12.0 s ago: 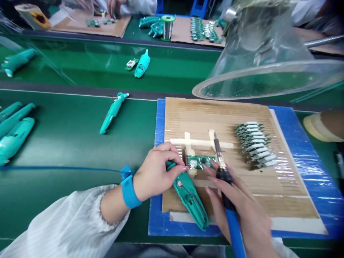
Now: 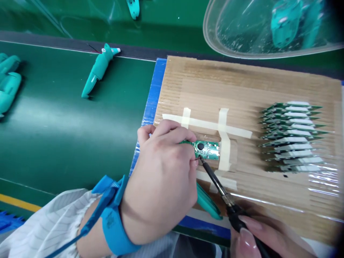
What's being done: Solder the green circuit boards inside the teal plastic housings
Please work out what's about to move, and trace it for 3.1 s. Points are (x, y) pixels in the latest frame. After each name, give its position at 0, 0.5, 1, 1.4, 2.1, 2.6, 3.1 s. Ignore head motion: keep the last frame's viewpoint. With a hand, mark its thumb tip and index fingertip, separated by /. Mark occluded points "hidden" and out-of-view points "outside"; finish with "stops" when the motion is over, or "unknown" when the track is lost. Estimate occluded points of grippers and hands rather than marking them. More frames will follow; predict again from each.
blue and black soldering iron: hidden hidden (262, 231) (256, 214) (231, 201) (231, 205) (235, 211)
open teal plastic housing: (198, 192) (198, 194) (196, 195) (192, 195) (189, 195) (179, 185) (187, 191)
green circuit board: (202, 149) (202, 149) (202, 149) (202, 149) (193, 148) (196, 148) (196, 148)
left hand: (195, 155)/(197, 169) (193, 154)/(196, 167) (194, 156)/(196, 170) (188, 163)/(194, 170) (181, 164)/(187, 172) (186, 166)/(189, 171) (190, 164)/(195, 175)

